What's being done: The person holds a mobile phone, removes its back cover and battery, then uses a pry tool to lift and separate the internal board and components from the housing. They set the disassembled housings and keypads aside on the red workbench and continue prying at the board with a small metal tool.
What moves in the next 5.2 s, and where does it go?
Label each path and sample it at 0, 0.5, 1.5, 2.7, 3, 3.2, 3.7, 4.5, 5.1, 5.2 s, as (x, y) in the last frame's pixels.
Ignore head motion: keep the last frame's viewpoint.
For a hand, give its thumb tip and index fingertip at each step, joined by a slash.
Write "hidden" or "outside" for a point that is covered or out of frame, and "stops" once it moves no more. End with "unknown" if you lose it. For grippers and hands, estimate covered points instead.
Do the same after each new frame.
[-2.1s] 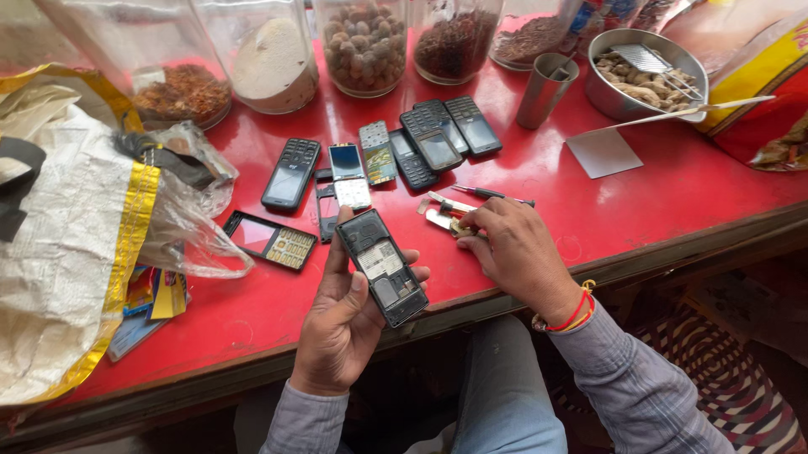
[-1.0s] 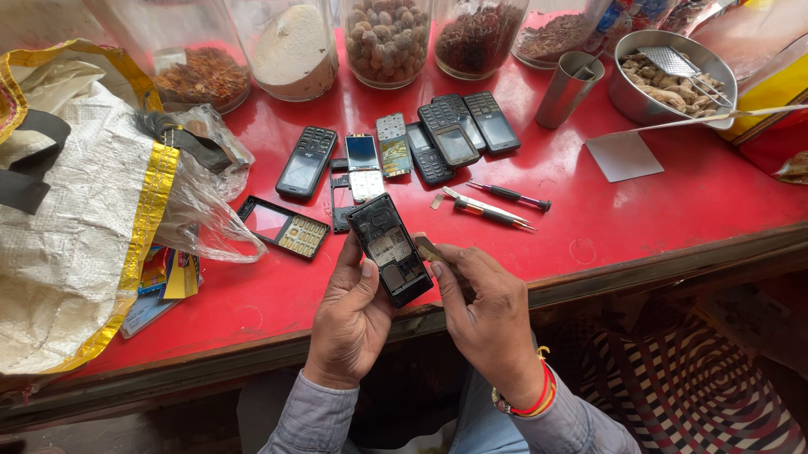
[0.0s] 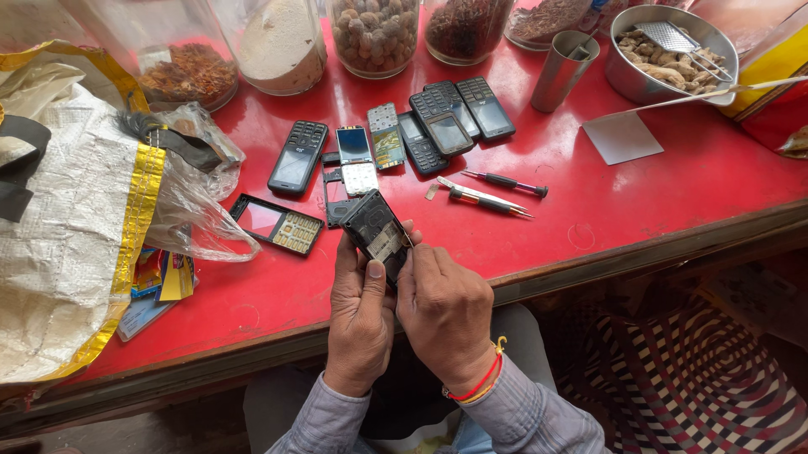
flat metal pry tool: (410, 240) (412, 238) (436, 248) (426, 248) (423, 247) (421, 246) (421, 243) (424, 250) (421, 257) (445, 249)
left hand: (379, 261)/(371, 215) (375, 262)/(362, 219) (366, 244)/(377, 219) (397, 262)/(378, 229) (399, 260)/(380, 232) (394, 259)/(376, 228) (395, 258)/(371, 229) (381, 241)/(386, 221) (369, 234)/(391, 216) (357, 234)/(385, 216)
right hand: (410, 257)/(411, 237) (418, 248)/(422, 255) (444, 258)/(440, 250) (432, 263)/(434, 240) (431, 270)/(434, 238) (434, 273)/(431, 242) (442, 272)/(437, 240) (431, 256)/(434, 258) (423, 262)/(428, 275) (453, 251)/(453, 258)

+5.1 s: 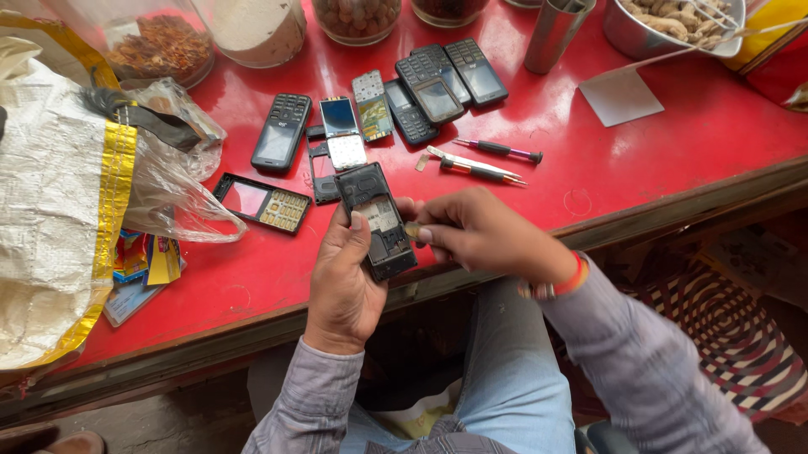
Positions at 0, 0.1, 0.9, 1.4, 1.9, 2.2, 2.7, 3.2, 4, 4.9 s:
phone circuit board with screen: (376, 218) (371, 217) (376, 228) (373, 229) (371, 235) (370, 233) (370, 237) (373, 235) (378, 239) (387, 235)
black phone front housing: (375, 222) (370, 221) (375, 229) (369, 229) (371, 235) (368, 233) (370, 238) (373, 236) (378, 241) (385, 236)
black phone inner frame: (375, 222) (368, 221) (381, 228) (380, 222) (384, 229) (381, 225) (381, 233) (383, 230) (386, 235) (391, 231)
flat metal pry tool: (414, 231) (437, 221) (408, 209) (397, 207) (404, 204) (399, 204) (402, 206) (404, 199) (407, 200) (411, 194)
left hand: (358, 209)/(380, 190) (345, 209)/(375, 190) (345, 230)/(364, 200) (352, 245)/(362, 206) (338, 237)/(375, 210) (346, 243)/(364, 209) (330, 226)/(392, 215) (332, 231)/(386, 214) (342, 244)/(381, 213) (354, 222)/(405, 228)
right hand: (416, 235)/(422, 248) (445, 223)/(446, 230) (412, 216)/(408, 214) (405, 217)/(405, 215) (406, 212)/(399, 216) (405, 220)/(409, 230) (412, 209)/(407, 219) (407, 211)/(405, 215) (412, 211)/(409, 214) (398, 224)/(393, 168)

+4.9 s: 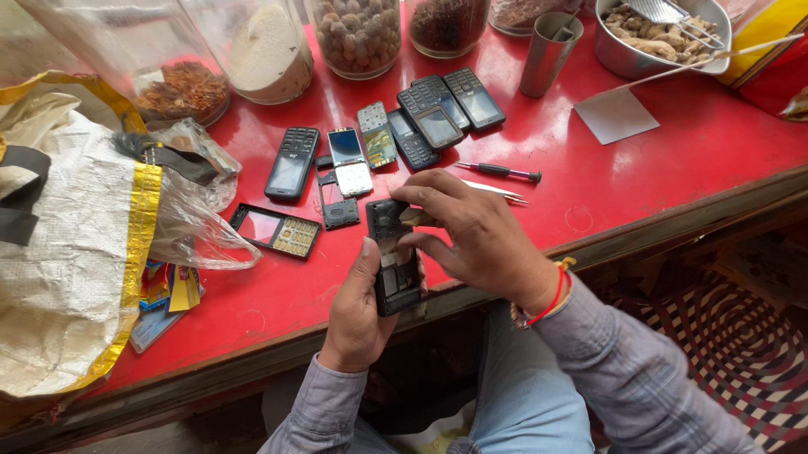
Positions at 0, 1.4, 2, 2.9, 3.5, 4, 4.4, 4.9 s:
phone circuit board with screen: (394, 256) (346, 273) (326, 267) (356, 276) (358, 269) (366, 262) (366, 253) (426, 245)
black phone front housing: (393, 257) (344, 275) (324, 268) (343, 277) (337, 273) (342, 271) (349, 268) (355, 265)
black phone inner frame: (394, 255) (436, 227) (371, 199) stops
flat metal pry tool: (414, 217) (447, 190) (475, 188) (462, 203) stops
left hand: (362, 244)/(411, 249) (306, 255)/(358, 254) (292, 258)/(335, 247) (297, 261)/(370, 238) (330, 253)/(370, 231) (343, 252)/(349, 205) (363, 267)/(341, 206) (339, 256)/(344, 207)
right hand: (404, 245)/(397, 193) (443, 210)/(443, 186) (488, 202)/(477, 188) (366, 270)/(363, 221) (368, 250)/(354, 208) (365, 242)/(347, 212) (376, 301)/(376, 238) (466, 242)/(428, 228)

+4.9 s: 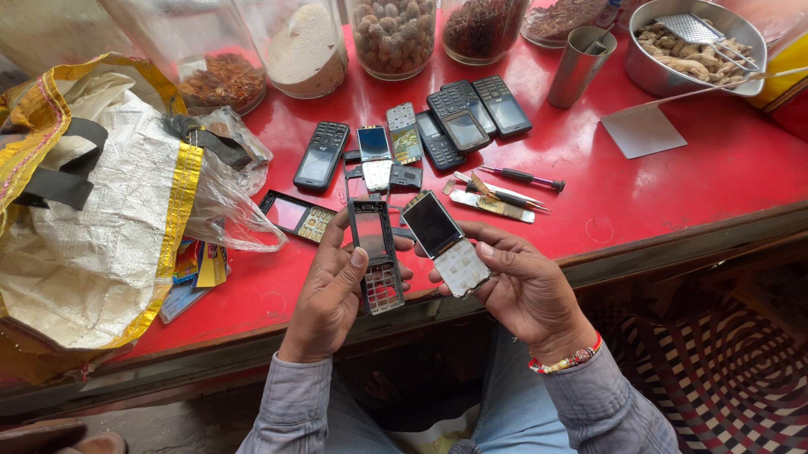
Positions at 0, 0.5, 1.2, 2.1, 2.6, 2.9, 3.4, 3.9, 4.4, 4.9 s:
phone circuit board with screen: (444, 243) (480, 249) (464, 250) (447, 249) (445, 246) (444, 248) (442, 246) (434, 236) stops
black phone front housing: (376, 256) (325, 200) (315, 189) stops
black phone inner frame: (404, 195) (404, 195) (393, 187) (371, 189) stops
white keypad dome sheet: (461, 269) (492, 271) (488, 251) (467, 248) (523, 227) (531, 152) (519, 156) stops
left hand: (361, 246)/(367, 201) (311, 196)/(289, 144) (416, 249)/(429, 215) (431, 272)/(430, 230) (420, 265)/(420, 226) (410, 266)/(420, 220) (395, 262)/(419, 212) (400, 244)/(392, 204) (406, 243)/(390, 205) (397, 245)/(387, 211)
right hand: (485, 243)/(448, 227) (507, 253)/(481, 242) (488, 257)/(470, 229) (471, 243)/(480, 236) (543, 232)/(545, 223) (551, 157)/(549, 151) (534, 207)/(528, 196) (511, 205)/(508, 193) (541, 360)/(541, 342) (435, 438)/(422, 428)

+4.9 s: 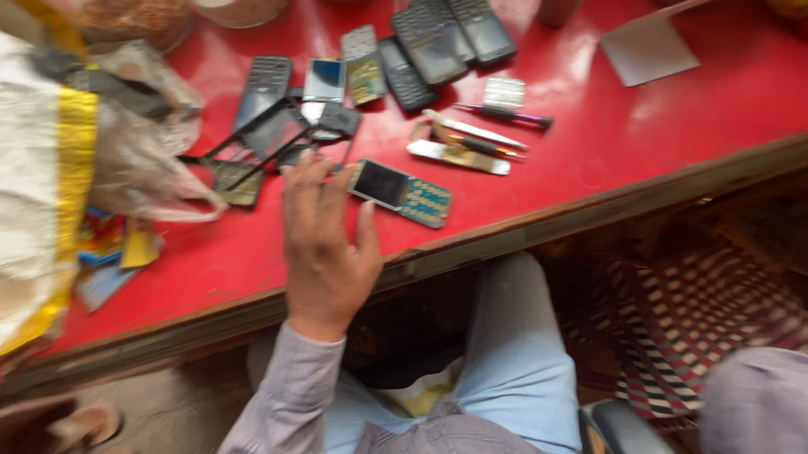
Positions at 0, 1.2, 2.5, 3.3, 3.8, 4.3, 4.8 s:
metal tweezers: (476, 130) (479, 107) (496, 180) (472, 195) stops
left hand: (363, 206)/(347, 168) (423, 235)/(378, 158) (410, 245)/(365, 144) (409, 244)/(362, 142) (409, 244)/(360, 146) stops
right hand: (409, 420)/(395, 410) (503, 116)/(515, 111) (477, 199)/(479, 187) (456, 215)/(456, 198) stops

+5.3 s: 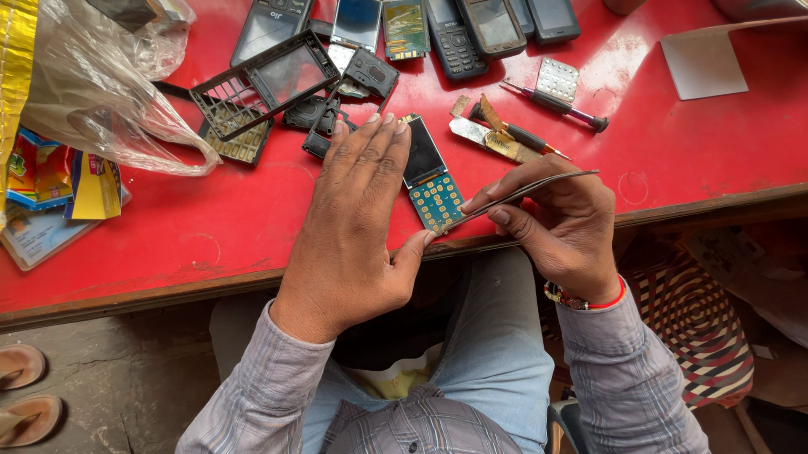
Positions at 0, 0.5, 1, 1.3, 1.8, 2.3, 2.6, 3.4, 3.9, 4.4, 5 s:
metal tweezers: (518, 194) (522, 191) (521, 187) (531, 178) (511, 176) (506, 184) (572, 162) (592, 169) (583, 162) (581, 270) (562, 348)
left hand: (424, 237)/(400, 126) (423, 238)/(400, 127) (434, 237)/(398, 128) (441, 238)/(401, 125) (441, 235)/(400, 124) (440, 235)/(398, 127) (453, 241)/(420, 115) (452, 242)/(413, 104) (444, 246)/(390, 111) (505, 333)/(493, 281) (494, 339)/(485, 330)
right hand: (494, 212)/(497, 192) (500, 204)/(505, 187) (498, 204)/(513, 184) (507, 186)/(537, 159) (465, 190)/(466, 172) (460, 196)/(460, 177) (525, 157)/(541, 143) (556, 161)/(570, 149) (552, 160)/(566, 149) (533, 283)/(528, 267) (512, 350)/(506, 327)

